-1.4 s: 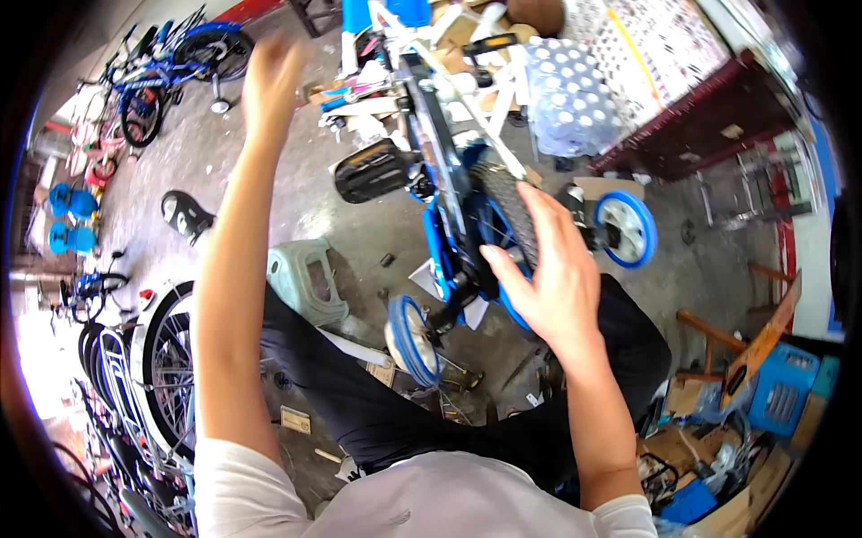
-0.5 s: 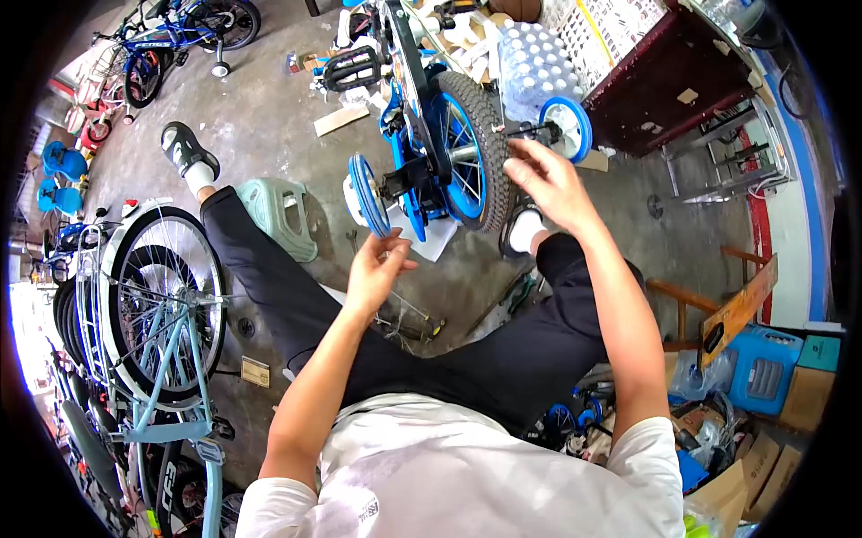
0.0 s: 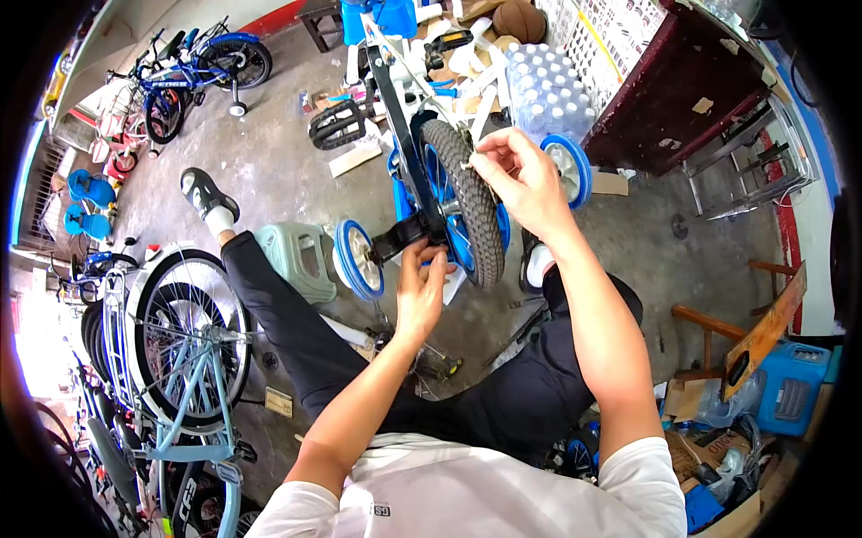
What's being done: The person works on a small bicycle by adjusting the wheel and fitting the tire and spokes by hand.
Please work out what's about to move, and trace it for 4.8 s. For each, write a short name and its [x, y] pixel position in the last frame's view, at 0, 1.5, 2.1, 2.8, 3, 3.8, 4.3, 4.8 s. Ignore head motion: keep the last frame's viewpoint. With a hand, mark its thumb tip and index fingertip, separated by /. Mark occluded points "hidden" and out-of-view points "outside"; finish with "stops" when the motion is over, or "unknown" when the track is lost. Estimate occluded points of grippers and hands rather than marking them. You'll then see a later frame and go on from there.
small blue and white child's bicycle with training wheels: [434, 168] [415, 203] [415, 206] [423, 204] [432, 194] [441, 191] [409, 192] [385, 190]
left hand: [438, 255]/[428, 239] [468, 331]/[459, 314] [453, 331]/[443, 313] [451, 322]/[441, 304] [435, 285]/[420, 268] [414, 227]/[419, 219] [355, 216]/[361, 212] [346, 234]/[352, 229]
right hand: [476, 163]/[482, 155] [481, 252]/[513, 245] [484, 245]/[519, 249] [509, 242]/[523, 239] [532, 200]/[527, 207] [508, 180]/[505, 184] [465, 179]/[459, 194] [442, 211]/[438, 217]

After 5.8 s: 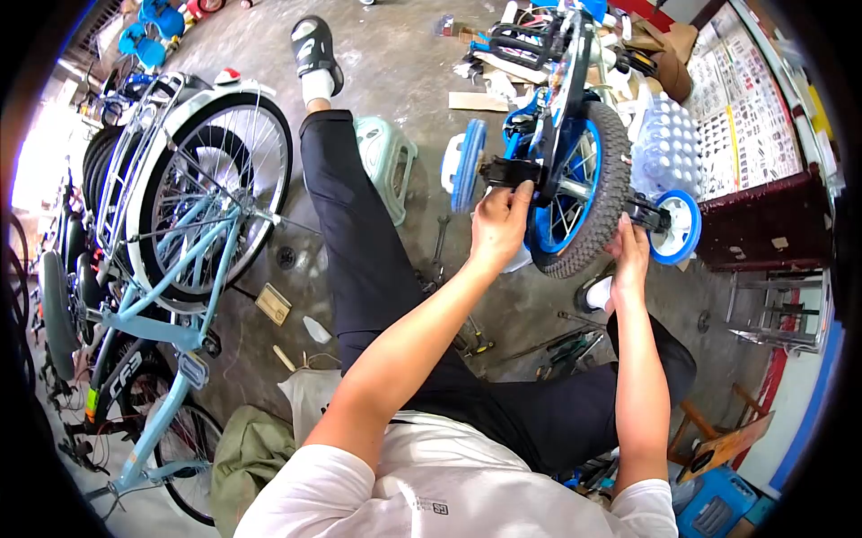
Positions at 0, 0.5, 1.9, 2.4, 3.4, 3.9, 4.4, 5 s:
small blue and white child's bicycle with training wheels: [559, 155] [572, 141] [572, 141] [572, 141] [572, 141] [572, 141] [581, 144] [585, 149]
left hand: [527, 186]/[516, 192] [532, 234]/[514, 208] [516, 287]/[506, 275] [490, 310]/[477, 301] [500, 297]/[492, 287] [498, 278]/[491, 268] [563, 271]/[545, 236] [578, 267]/[562, 236]
right hand: [625, 214]/[613, 219] [607, 227]/[599, 233] [687, 166]/[691, 169] [677, 189]/[680, 188] [673, 193]/[675, 183] [670, 193]/[671, 184] [629, 201]/[639, 191] [598, 241]/[621, 206]

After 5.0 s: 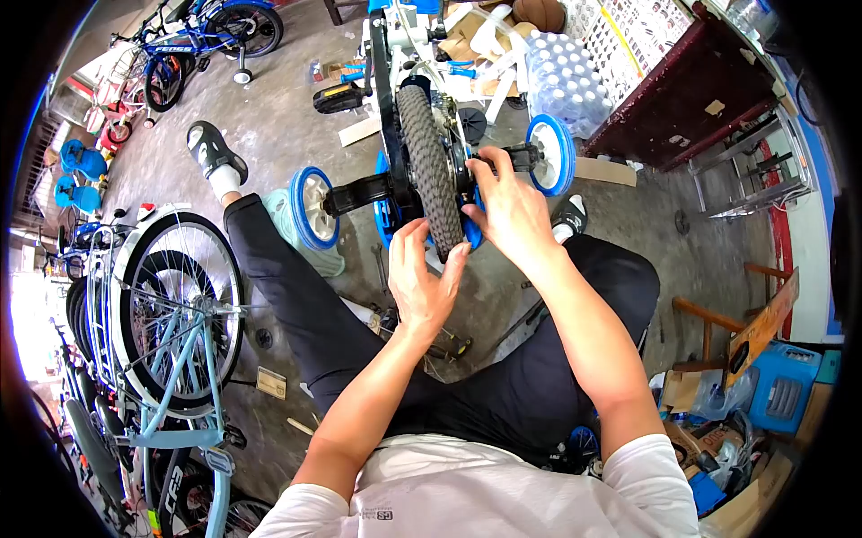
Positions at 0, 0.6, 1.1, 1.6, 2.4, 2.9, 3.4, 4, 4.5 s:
left hand: [461, 246]/[428, 226] [438, 295]/[422, 283] [435, 298]/[421, 287] [418, 265]/[409, 255] [440, 314]/[427, 302] [442, 315]/[430, 308] [435, 241]/[408, 222] [452, 251]/[418, 241] [445, 256]/[422, 250]
right hand: [476, 210]/[479, 167] [475, 205]/[484, 153] [479, 197]/[487, 153] [458, 131]/[464, 91] [451, 127]/[461, 98] [449, 125]/[457, 95] [450, 126]/[456, 94] [449, 120]/[459, 95] [448, 119]/[454, 92]

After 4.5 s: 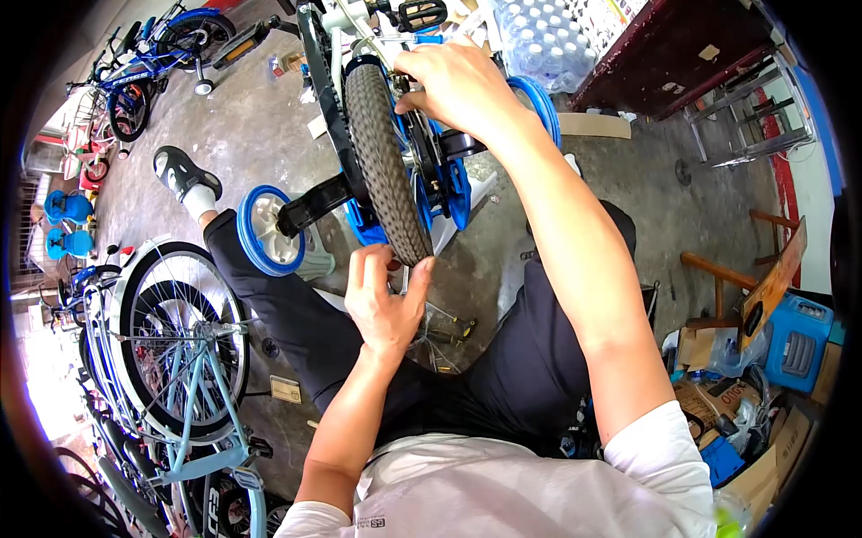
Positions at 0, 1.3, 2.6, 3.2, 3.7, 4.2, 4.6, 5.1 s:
small blue and white child's bicycle with training wheels: [376, 116] [359, 144] [354, 163] [333, 172] [331, 179] [348, 171] [363, 164] [405, 140]
left hand: [422, 260]/[395, 258] [425, 283]/[386, 254] [408, 263]/[407, 258] [432, 286]/[426, 277] [429, 276]/[422, 269] [422, 275]/[417, 266] [397, 245]/[402, 238] [397, 246]/[399, 232]
right hand: [403, 102]/[405, 70] [395, 111]/[404, 88] [427, 263]/[448, 250] [387, 152]/[430, 109] [378, 176]/[391, 148] [413, 250]/[426, 197] [421, 263]/[439, 214] [434, 210]/[441, 211]

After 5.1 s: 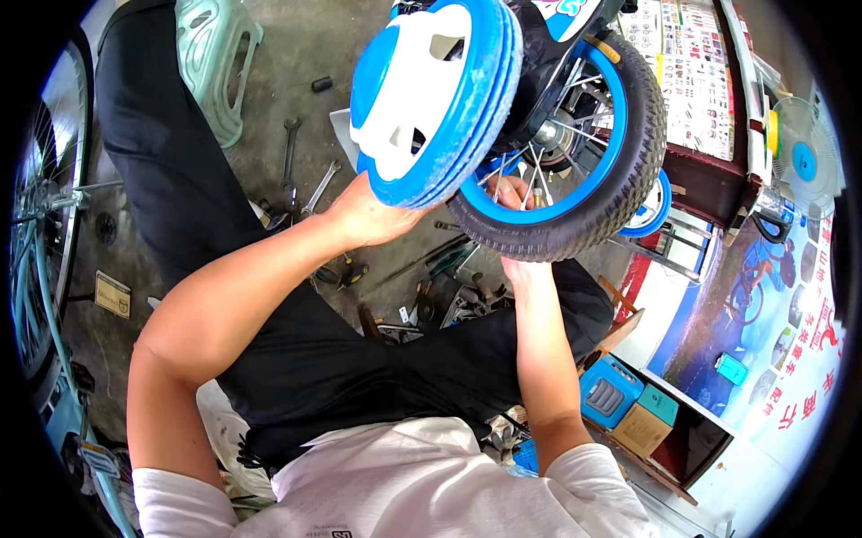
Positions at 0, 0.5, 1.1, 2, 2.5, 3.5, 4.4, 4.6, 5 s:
small blue and white child's bicycle with training wheels: [539, 101] [545, 104] [551, 108] [548, 115] [552, 107] [547, 105] [584, 100] [608, 119] [637, 143]
left hand: [455, 200]/[436, 173] [452, 196]/[431, 187] [448, 183]/[451, 193] [445, 190]/[436, 210] [453, 198]/[433, 205] [439, 184]/[430, 198] [470, 214]/[459, 192] [483, 232]/[469, 214] [401, 219]/[382, 199]
right hand: [504, 183]/[492, 181] [501, 171]/[496, 175] [495, 173]/[495, 178] [484, 174]/[475, 162] [483, 171]/[480, 169] [476, 168]/[472, 158] [561, 209]/[549, 202] [589, 220]/[575, 209] [598, 225]/[582, 213]

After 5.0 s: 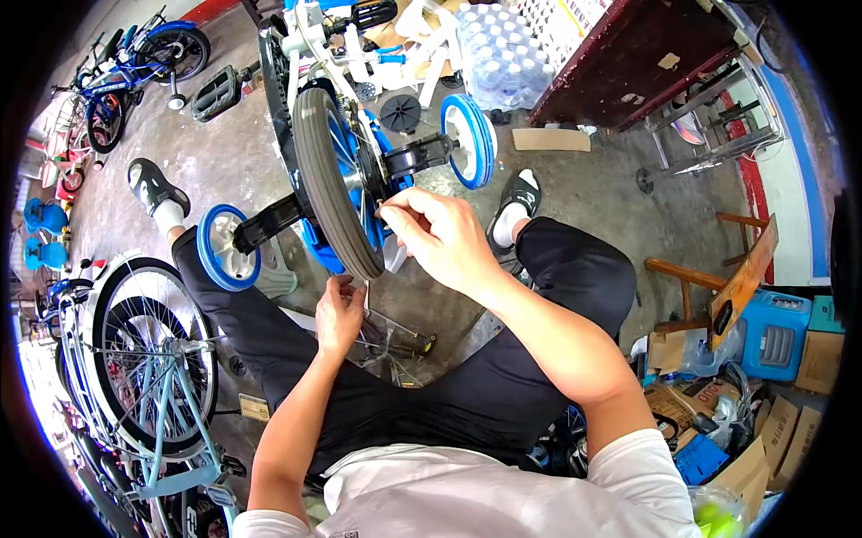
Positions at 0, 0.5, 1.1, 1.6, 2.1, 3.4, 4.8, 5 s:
small blue and white child's bicycle with training wheels: [331, 145] [331, 145] [330, 148] [336, 150] [338, 149] [347, 165] [360, 168] [359, 169]
left hand: [362, 289]/[347, 282] [322, 271]/[321, 261] [367, 255]/[322, 219] [369, 261]/[327, 227] [372, 262]/[329, 229] [372, 265]/[319, 237] [376, 267]/[322, 239] [369, 264]/[315, 240]
right hand: [387, 214]/[389, 212] [383, 217]/[386, 216] [380, 226]/[378, 225] [383, 230]/[386, 230] [382, 229]/[387, 231] [422, 193]/[413, 209] [428, 186]/[417, 192] [431, 188]/[421, 196]

